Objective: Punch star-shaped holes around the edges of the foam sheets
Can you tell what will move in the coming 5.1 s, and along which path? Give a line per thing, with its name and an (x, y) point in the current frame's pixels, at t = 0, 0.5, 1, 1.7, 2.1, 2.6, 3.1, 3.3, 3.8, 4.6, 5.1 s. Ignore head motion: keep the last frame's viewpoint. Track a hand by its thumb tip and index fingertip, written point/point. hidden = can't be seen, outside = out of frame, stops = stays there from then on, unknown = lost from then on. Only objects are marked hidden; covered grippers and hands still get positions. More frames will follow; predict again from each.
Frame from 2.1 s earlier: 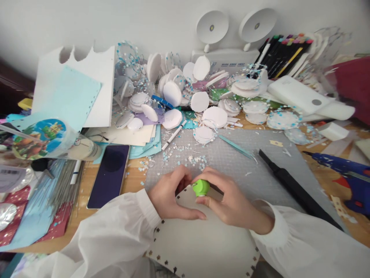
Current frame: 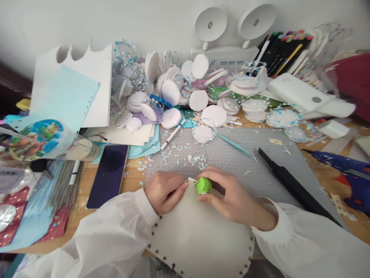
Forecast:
green craft punch: (203, 185) (194, 196) (195, 191) (197, 189) (198, 187) (196, 188) (192, 185) stops
white foam sheet with star holes: (201, 233) (196, 241) (196, 239) (196, 237) (196, 234) (202, 231) (201, 225) (202, 220) (202, 219) (201, 222) (201, 223)
teal tweezers: (235, 144) (235, 144) (235, 144) (235, 144) (235, 144) (235, 144) (235, 144) (235, 144) (238, 150) (226, 195) (219, 186)
left hand: (186, 186)/(176, 197) (201, 218)/(187, 196) (198, 204)/(187, 192) (187, 188)/(182, 194) (187, 187)/(181, 194) (200, 205)/(197, 185) (198, 195)/(196, 179) (196, 193)/(195, 178) (196, 194)/(194, 179) (194, 189)/(189, 182) (194, 188)/(189, 182)
right hand: (200, 194)/(197, 187) (195, 202)/(193, 197) (194, 198)/(192, 193) (192, 202)/(191, 188) (193, 200)/(189, 182) (197, 190)/(198, 191) (211, 184)/(202, 174) (231, 156)/(226, 147) (236, 150)/(235, 149) (208, 194)/(208, 190) (205, 191)/(204, 186)

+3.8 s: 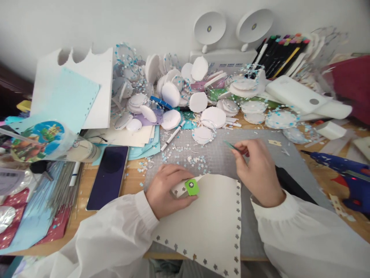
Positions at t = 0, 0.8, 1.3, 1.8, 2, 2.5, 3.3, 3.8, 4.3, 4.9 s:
green craft punch: (192, 187) (191, 187) (191, 189) (192, 189) (192, 190) (193, 192) stops
white foam sheet with star holes: (202, 220) (202, 223) (201, 224) (202, 224) (202, 224) (203, 224) (203, 226) stops
teal tweezers: (238, 151) (226, 196) (219, 187) (220, 171) (218, 172) (214, 172) (215, 173) (215, 173) (215, 173) (216, 176)
right hand: (236, 151)/(235, 150) (209, 195)/(208, 191) (206, 192)/(205, 187) (211, 178)/(215, 174) (209, 179)/(213, 174) (208, 177)/(209, 177) (211, 179)/(210, 175) (209, 179)/(210, 180) (208, 178)/(211, 178) (210, 185)/(210, 181)

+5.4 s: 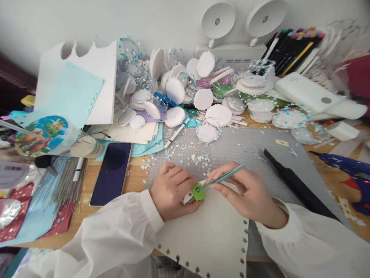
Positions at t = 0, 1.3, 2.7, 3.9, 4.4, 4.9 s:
green craft punch: (198, 192) (198, 194) (198, 195) (212, 188) (209, 189) (209, 194)
white foam sheet with star holes: (207, 225) (209, 227) (208, 234) (203, 233) (204, 235) (203, 237)
teal tweezers: (223, 177) (243, 165) (247, 153) stops
left hand: (202, 196)/(200, 184) (204, 198)/(202, 184) (204, 207)/(200, 190) (187, 185)/(193, 192) (188, 188)/(195, 193) (190, 190)/(197, 193)
right hand: (215, 186)/(214, 180) (226, 171)/(233, 168) (242, 152)/(244, 148) (205, 202)/(204, 185) (205, 207)/(200, 184) (203, 208)/(201, 190)

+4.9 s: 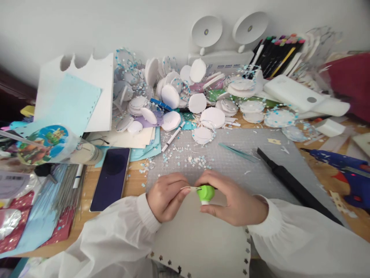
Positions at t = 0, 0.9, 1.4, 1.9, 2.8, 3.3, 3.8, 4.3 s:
green craft punch: (206, 194) (206, 192) (199, 199) (199, 193) (204, 189) (207, 198) (198, 193) (197, 189)
white foam sheet with star holes: (201, 236) (202, 236) (201, 244) (200, 241) (204, 231) (206, 230) (205, 233) (206, 223)
left hand: (187, 191)/(194, 194) (191, 196)/(195, 196) (209, 218)/(191, 197) (204, 211)/(192, 191) (187, 190)/(198, 184) (192, 194)/(202, 188) (203, 203)/(200, 187) (199, 198)/(197, 183)
right hand: (200, 208)/(198, 190) (200, 201)/(199, 191) (198, 203)/(197, 200) (194, 200)/(195, 193) (201, 192)/(206, 189) (211, 192)/(212, 204) (199, 203)/(201, 192) (233, 151)/(233, 151)

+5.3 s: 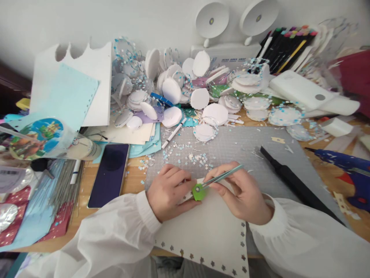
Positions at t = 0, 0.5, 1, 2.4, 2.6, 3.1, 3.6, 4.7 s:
green craft punch: (198, 192) (199, 193) (199, 193) (202, 194) (207, 199) (207, 199) (205, 190) (204, 192)
white foam sheet with star holes: (205, 225) (206, 225) (206, 226) (213, 240) (219, 255) (210, 263) (203, 246) (202, 246)
teal tweezers: (222, 176) (221, 173) (219, 170) (239, 148) stops
left hand: (201, 200)/(198, 184) (202, 200)/(198, 185) (202, 201)/(198, 185) (208, 207)/(202, 192) (209, 208)/(203, 200) (185, 201)/(180, 216) (186, 191)/(184, 204) (212, 212)/(193, 191)
right hand: (212, 185)/(214, 179) (211, 182)/(213, 177) (212, 174)/(215, 174) (218, 196)/(214, 173) (203, 215)/(198, 196) (206, 218)/(202, 196) (203, 208)/(198, 187) (202, 199)/(204, 193)

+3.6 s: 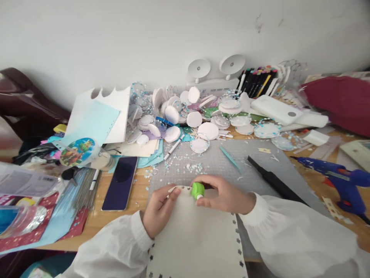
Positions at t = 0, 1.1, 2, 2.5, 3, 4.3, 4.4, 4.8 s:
green craft punch: (198, 191) (198, 194) (202, 197) (197, 194) (198, 191) (196, 200) (195, 200) (191, 192)
white foam sheet with star holes: (195, 236) (196, 239) (201, 245) (198, 239) (197, 225) (192, 224) (192, 225) (193, 216)
left hand: (181, 189)/(181, 203) (206, 212)/(190, 193) (211, 215)/(193, 199) (206, 212)/(188, 193) (187, 189)/(189, 192) (194, 216)/(205, 192) (196, 215)/(204, 193) (193, 201)/(196, 184)
right hand: (196, 204)/(193, 189) (196, 198)/(197, 193) (201, 202)/(200, 199) (195, 202)/(194, 194) (195, 202)/(192, 187) (207, 199)/(200, 208) (204, 200)/(199, 207) (227, 160)/(225, 155)

